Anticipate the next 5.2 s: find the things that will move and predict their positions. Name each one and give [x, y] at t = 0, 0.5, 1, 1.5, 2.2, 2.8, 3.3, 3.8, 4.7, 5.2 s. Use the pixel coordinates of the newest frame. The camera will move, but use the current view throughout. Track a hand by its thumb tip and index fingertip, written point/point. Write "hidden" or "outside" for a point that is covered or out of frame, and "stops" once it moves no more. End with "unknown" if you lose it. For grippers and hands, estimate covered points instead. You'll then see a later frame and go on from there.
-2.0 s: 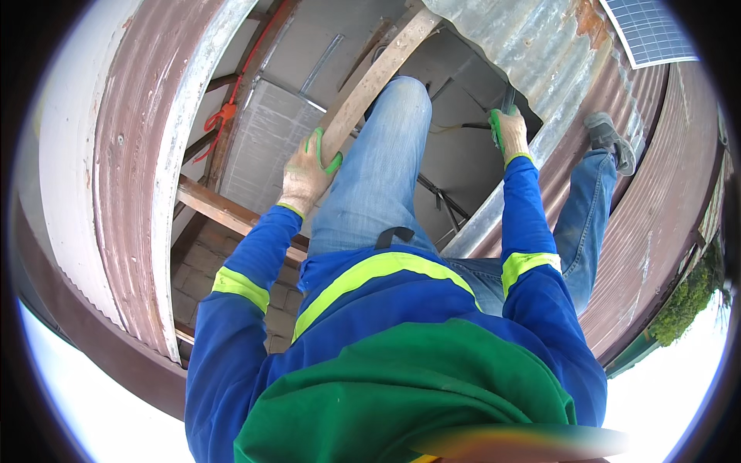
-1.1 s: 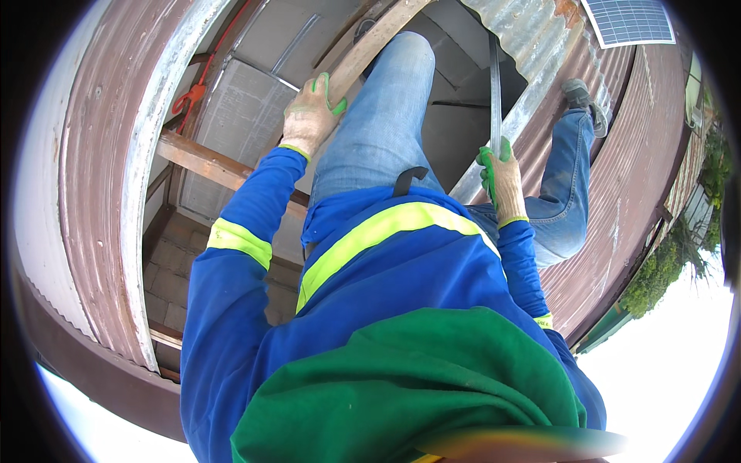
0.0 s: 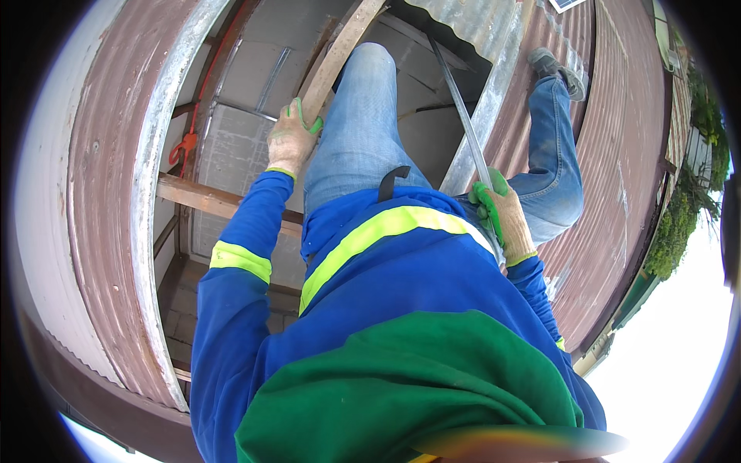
long grey metal strip: [469, 130] [474, 148] [450, 133] [486, 153] [488, 132] [452, 110] [441, 101] [459, 79] [458, 67] [469, 75]
right hand: [479, 191]/[479, 175] [508, 192]/[489, 192] [473, 154]/[467, 157] [527, 211]/[512, 206] [516, 181]/[504, 180] [476, 124]/[473, 131] [459, 120]/[452, 122] [454, 84]/[454, 85] [463, 63]/[462, 64] [459, 78]/[456, 80]

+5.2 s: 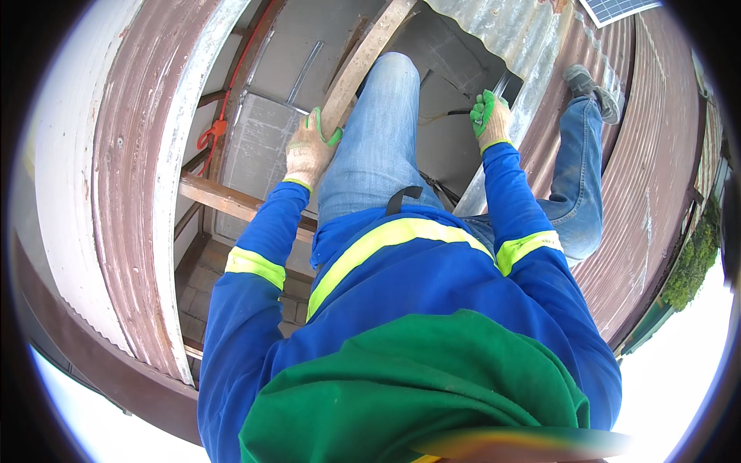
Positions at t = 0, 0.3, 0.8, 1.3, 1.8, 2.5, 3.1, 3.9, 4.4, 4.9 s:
long grey metal strip: [499, 89] [486, 87] [481, 67] [483, 74] [474, 131] [485, 127] [466, 116] [474, 107] [487, 130] [492, 129]
left hand: [338, 130]/[314, 107] [339, 131]/[315, 109] [338, 138]/[315, 114] [337, 137]/[314, 113] [337, 131]/[314, 109] [337, 129]/[313, 107] [336, 127]/[312, 105] [337, 128]/[313, 107] [331, 128]/[309, 105] [322, 129]/[303, 103]
right hand: [488, 92]/[485, 93] [478, 96]/[477, 98] [484, 60]/[481, 58] [491, 76]/[488, 76] [493, 170]/[488, 169] [505, 146]/[497, 148] [477, 132]/[473, 132] [471, 110]/[473, 115] [477, 143]/[477, 144] [465, 132]/[462, 134]

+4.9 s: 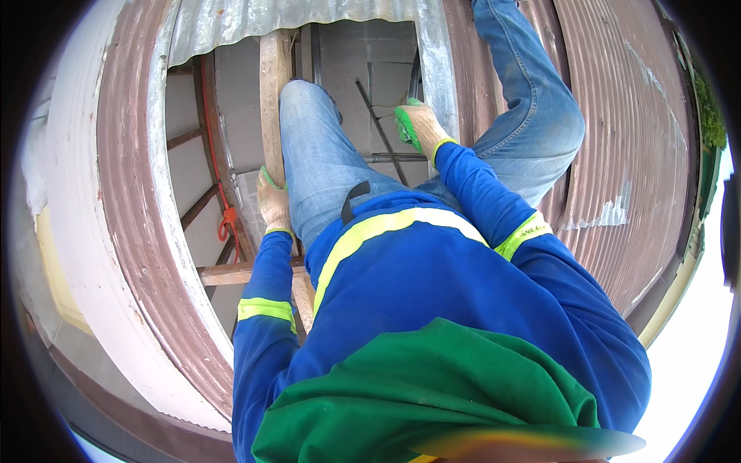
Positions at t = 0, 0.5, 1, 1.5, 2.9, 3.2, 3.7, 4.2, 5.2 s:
long grey metal strip: [415, 83] [411, 72] [412, 78] [383, 76] [416, 91] [399, 152] [421, 154] [452, 119] [671, 332]
left hand: [287, 176]/[261, 166] [288, 179]/[263, 167] [294, 171]/[267, 165] [288, 176]/[262, 166] [291, 171]/[264, 165] [298, 166]/[270, 160] [291, 145]/[290, 124] [441, 142]/[440, 124] [206, 37]/[171, 18]
right hand: [393, 103]/[392, 106] [395, 92]/[394, 97] [405, 100]/[404, 111] [385, 126]/[386, 120] [454, 131]/[442, 115] [472, 161]/[446, 168] [481, 200]/[463, 198] [561, 109]/[555, 58] unknown

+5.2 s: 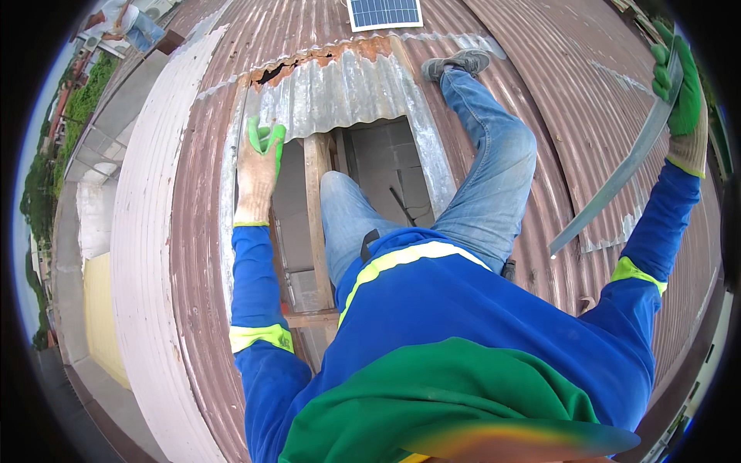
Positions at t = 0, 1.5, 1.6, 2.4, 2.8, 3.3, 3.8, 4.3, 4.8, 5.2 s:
long grey metal strip: [631, 162] [575, 179] stops
left hand: [273, 111]/[253, 101] [333, 265]/[313, 262] [334, 262]/[313, 260] stops

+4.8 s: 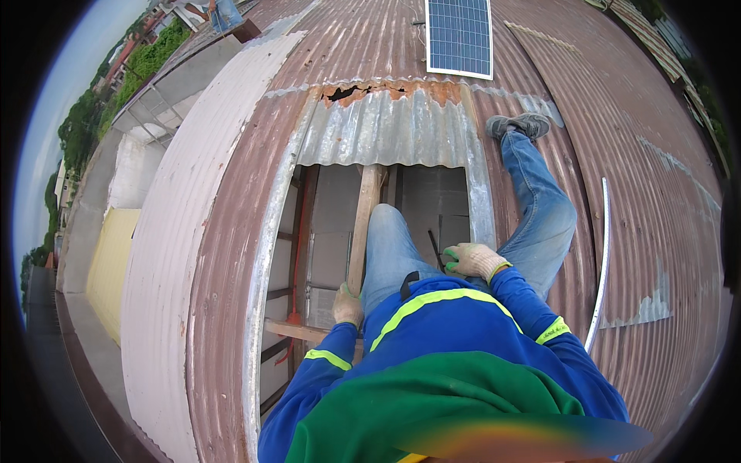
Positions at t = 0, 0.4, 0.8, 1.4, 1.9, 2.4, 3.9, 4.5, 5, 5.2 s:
left hand: [362, 290]/[344, 285] [364, 289]/[345, 284] [363, 289]/[345, 284] [364, 289]/[345, 285] [365, 289]/[346, 285] [359, 272]/[337, 263] [250, 204]/[240, 190] [231, 281]/[215, 268] [243, 297]/[218, 289] [337, 306]/[321, 291]

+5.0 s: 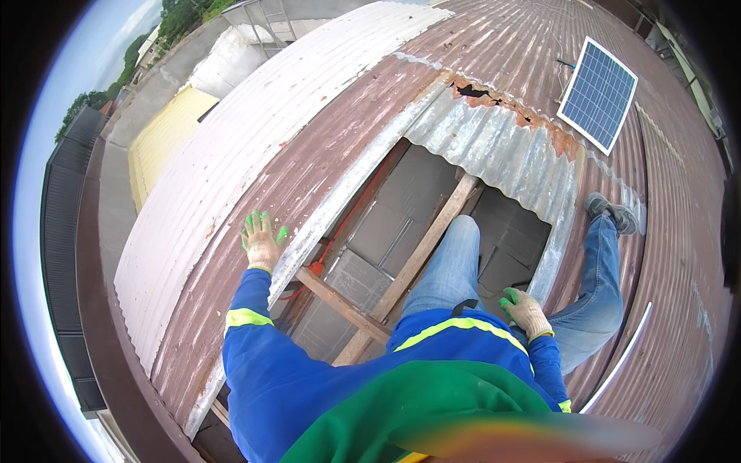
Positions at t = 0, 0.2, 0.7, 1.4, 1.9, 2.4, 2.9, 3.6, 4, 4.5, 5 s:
left hand: [289, 234]/[268, 214] [376, 288]/[368, 266] [396, 298]/[384, 283] stops
right hand: [503, 302]/[510, 289] [505, 301]/[509, 289] [502, 299]/[507, 288] [502, 297]/[509, 284] [503, 298]/[508, 282] [502, 298]/[508, 287] [505, 291]/[516, 275] [527, 246]/[536, 232] [548, 221]/[561, 209] [543, 228]/[545, 221] [515, 271]/[515, 266]

